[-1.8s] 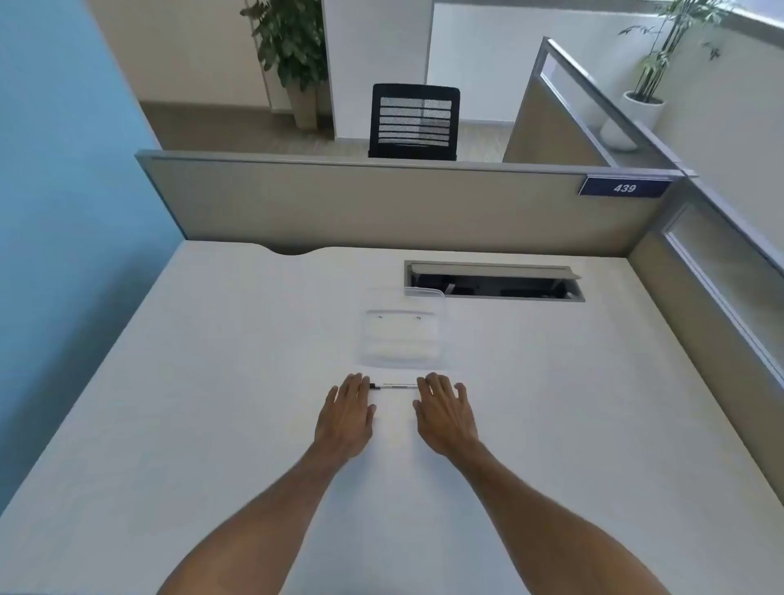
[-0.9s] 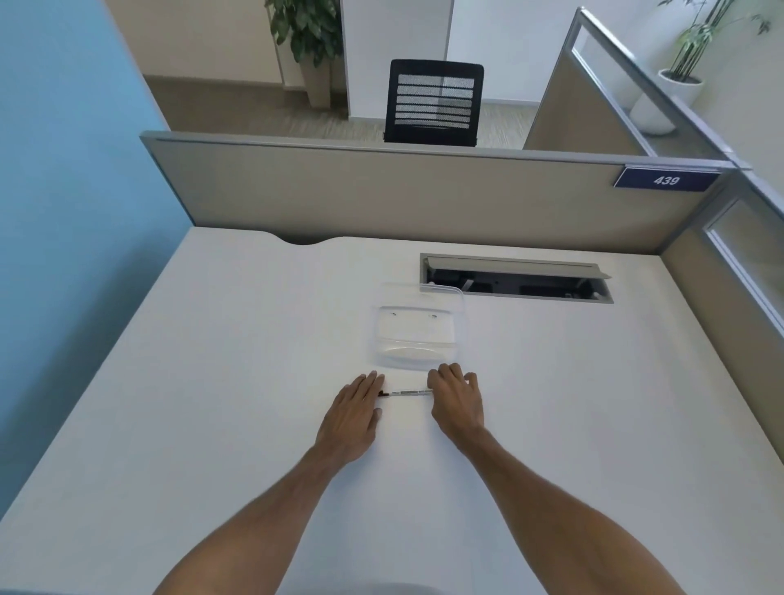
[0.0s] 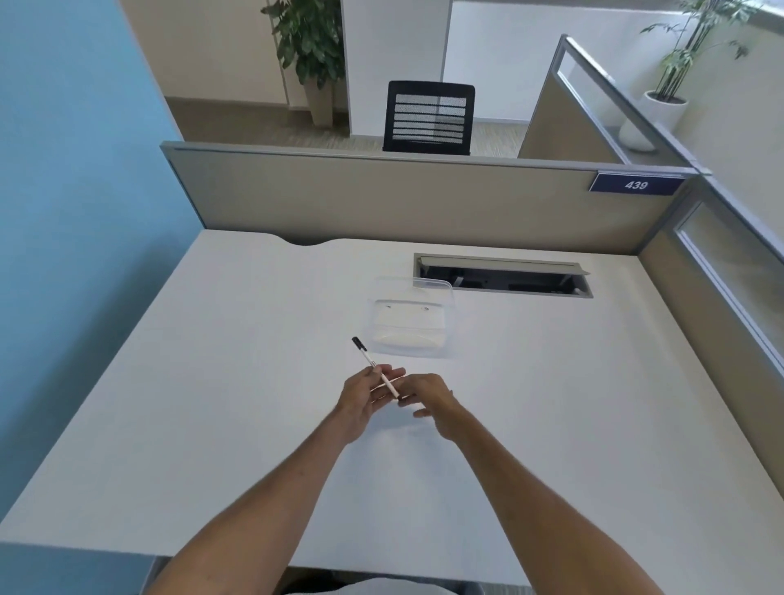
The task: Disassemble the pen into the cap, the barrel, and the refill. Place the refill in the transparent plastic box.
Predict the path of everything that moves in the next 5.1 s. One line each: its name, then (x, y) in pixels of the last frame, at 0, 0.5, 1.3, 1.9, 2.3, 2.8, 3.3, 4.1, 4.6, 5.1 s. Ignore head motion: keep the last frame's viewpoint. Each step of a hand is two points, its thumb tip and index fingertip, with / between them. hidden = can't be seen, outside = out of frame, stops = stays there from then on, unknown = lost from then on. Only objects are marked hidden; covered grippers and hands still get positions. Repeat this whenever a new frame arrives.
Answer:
white pen barrel with black tip: (375, 367) (374, 354) (372, 343) (378, 347) (373, 345) (372, 343) (368, 340) (355, 345) (361, 353) (363, 357)
short black pen cap: hidden (392, 390) (398, 374) (391, 383) (389, 382) (388, 377) (385, 377) (400, 384) (427, 382) (428, 382)
left hand: (378, 371)/(392, 373) (378, 357)/(391, 356) (380, 348)/(392, 347) (382, 356)/(396, 354) (380, 352)/(387, 353) (377, 348)/(387, 351) (372, 346)/(384, 347) (361, 350)/(374, 350) (369, 360)/(367, 350) (374, 365)/(372, 356)
right hand: (400, 389)/(393, 394) (392, 388)/(373, 398) (404, 364)/(386, 387) (394, 378)/(377, 387) (389, 378)/(370, 388) (390, 374)/(375, 383) (388, 378)/(369, 383) (406, 398)/(404, 398) (442, 395)/(438, 389) (439, 391)/(439, 390)

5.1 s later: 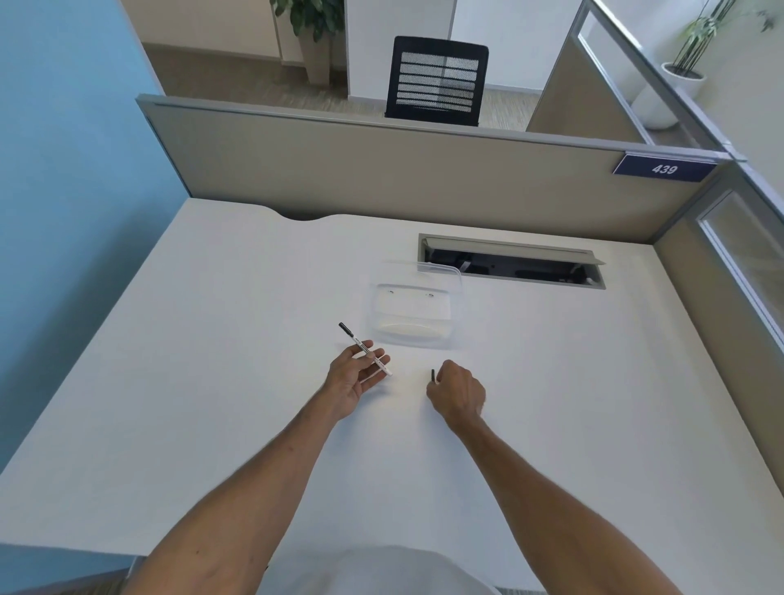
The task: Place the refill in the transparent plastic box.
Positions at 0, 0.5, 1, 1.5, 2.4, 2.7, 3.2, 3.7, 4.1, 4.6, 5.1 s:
white pen barrel with black tip: (364, 348) (356, 344) (372, 343) (372, 349) (327, 334) (329, 342) (331, 345) (345, 341) (346, 338) (359, 347) (383, 367)
thin dark pen refill: hidden hidden hidden hidden (378, 374) (370, 367) (374, 359) (391, 290) (383, 301) stops
left hand: (375, 358)/(373, 347) (363, 351)/(366, 344) (374, 351)/(380, 350) (372, 357)/(378, 355) (333, 336)/(337, 330) (329, 339)/(341, 341) (329, 342)/(341, 338) (347, 338)/(355, 335) (349, 336)/(357, 334) (361, 344)/(369, 341) (388, 367)/(394, 362)
right hand: (444, 386)/(444, 384) (425, 390)/(417, 392) (414, 385)/(405, 387) (417, 388)/(408, 390) (412, 378)/(405, 382) (376, 366)/(381, 366) (380, 365)/(382, 365) (396, 289)/(395, 290) (391, 290)/(396, 290) (429, 278)/(424, 283) (465, 365)/(461, 370)

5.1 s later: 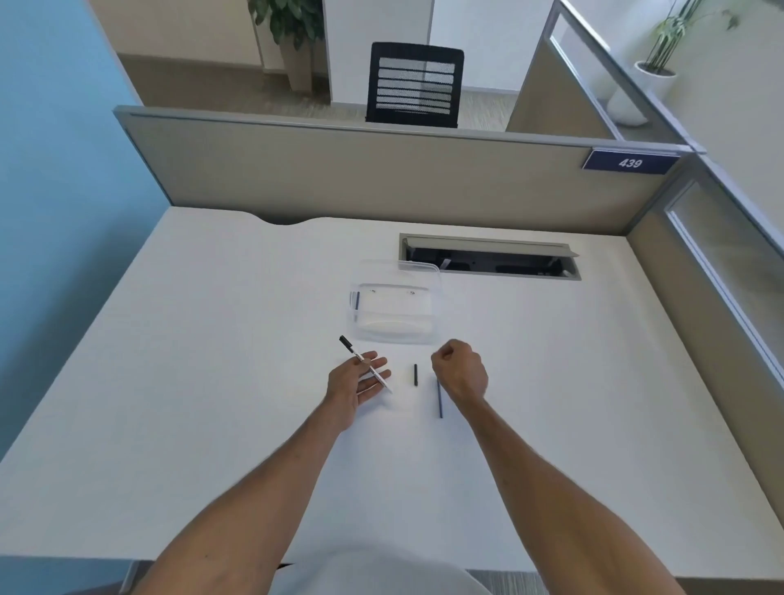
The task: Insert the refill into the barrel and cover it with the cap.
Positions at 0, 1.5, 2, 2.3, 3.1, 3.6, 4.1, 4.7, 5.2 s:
white pen barrel with black tip: (365, 363) (343, 354) (347, 354) (346, 355) (347, 347) (342, 339) (331, 342) stops
short black pen cap: (415, 374) hidden hidden hidden hidden hidden (416, 373) (408, 372) (369, 350)
thin dark pen refill: (440, 397) (386, 359) (382, 367) (383, 369) (374, 353) hidden hidden hidden hidden
left hand: (370, 363)/(376, 358) (349, 358)/(348, 355) (349, 352)/(346, 355) (351, 354)/(351, 355) (350, 346)/(354, 344) (345, 338)/(347, 337) (334, 345)/(334, 338) (335, 337)/(336, 331) (331, 338)/(333, 334)
right hand: (444, 358)/(441, 363) (399, 370)/(399, 366) (393, 376)/(394, 374) (395, 378)/(395, 375) (388, 367)/(377, 351) (411, 363)/(397, 346) (434, 379)/(427, 368) (424, 379)/(419, 378) (378, 357)/(382, 355)

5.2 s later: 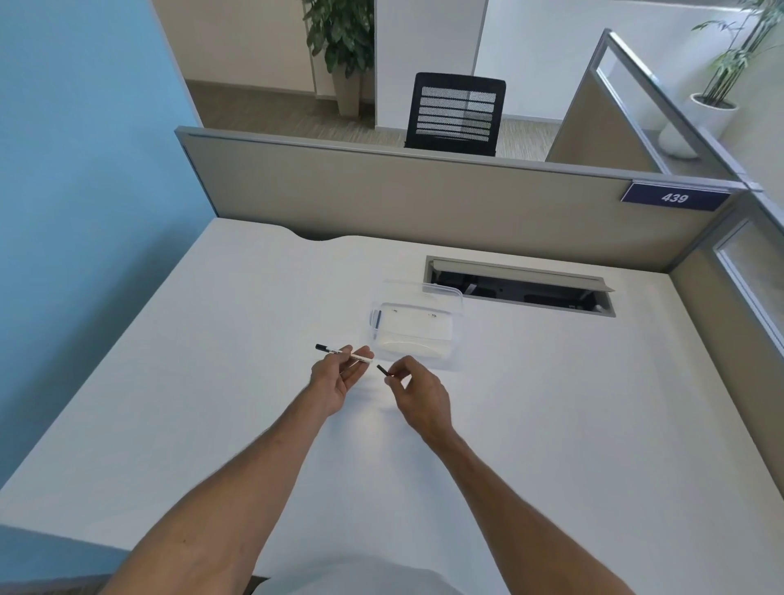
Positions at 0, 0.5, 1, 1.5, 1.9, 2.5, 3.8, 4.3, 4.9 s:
white pen barrel with black tip: (344, 355) (347, 357) (347, 360) (347, 361) (355, 364) (387, 357) (411, 386) stops
short black pen cap: (383, 371) (381, 371) (380, 374) (383, 375) (400, 365) (424, 351) (446, 360) stops
left hand: (347, 354)/(350, 350) (350, 358)/(353, 353) (350, 360)/(354, 356) (355, 363)/(357, 361) (365, 366)/(367, 364) (368, 355)/(377, 361) (401, 398)/(406, 402) stops
right hand: (391, 378)/(396, 377) (388, 378)/(392, 377) (389, 381)/(392, 379) (389, 381)/(394, 376) (394, 376)/(395, 371) (429, 351)/(426, 358) (436, 352)/(437, 380) (442, 356)/(445, 379) (445, 350)/(440, 376)

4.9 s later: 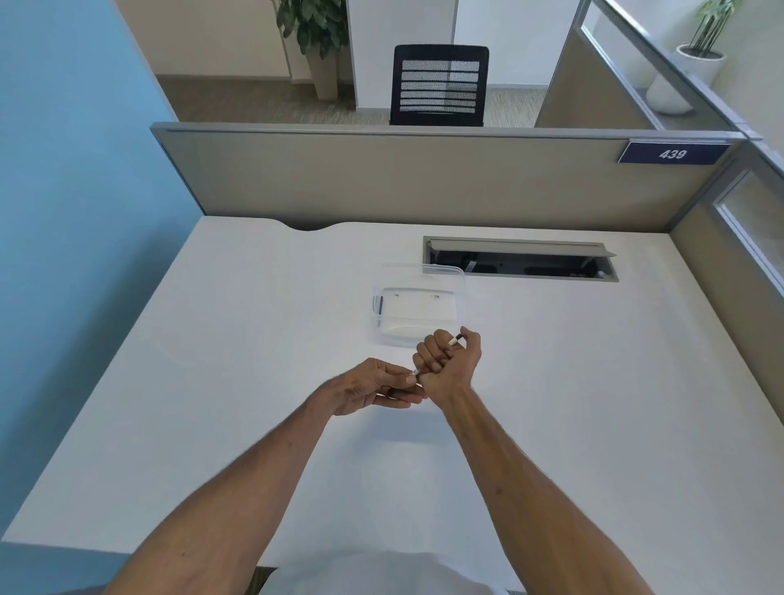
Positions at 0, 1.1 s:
white pen barrel with black tip: (426, 371) (404, 366)
left hand: (415, 379)/(423, 383) (378, 372)/(386, 365)
right hand: (453, 330)/(451, 356) (427, 364)/(422, 365)

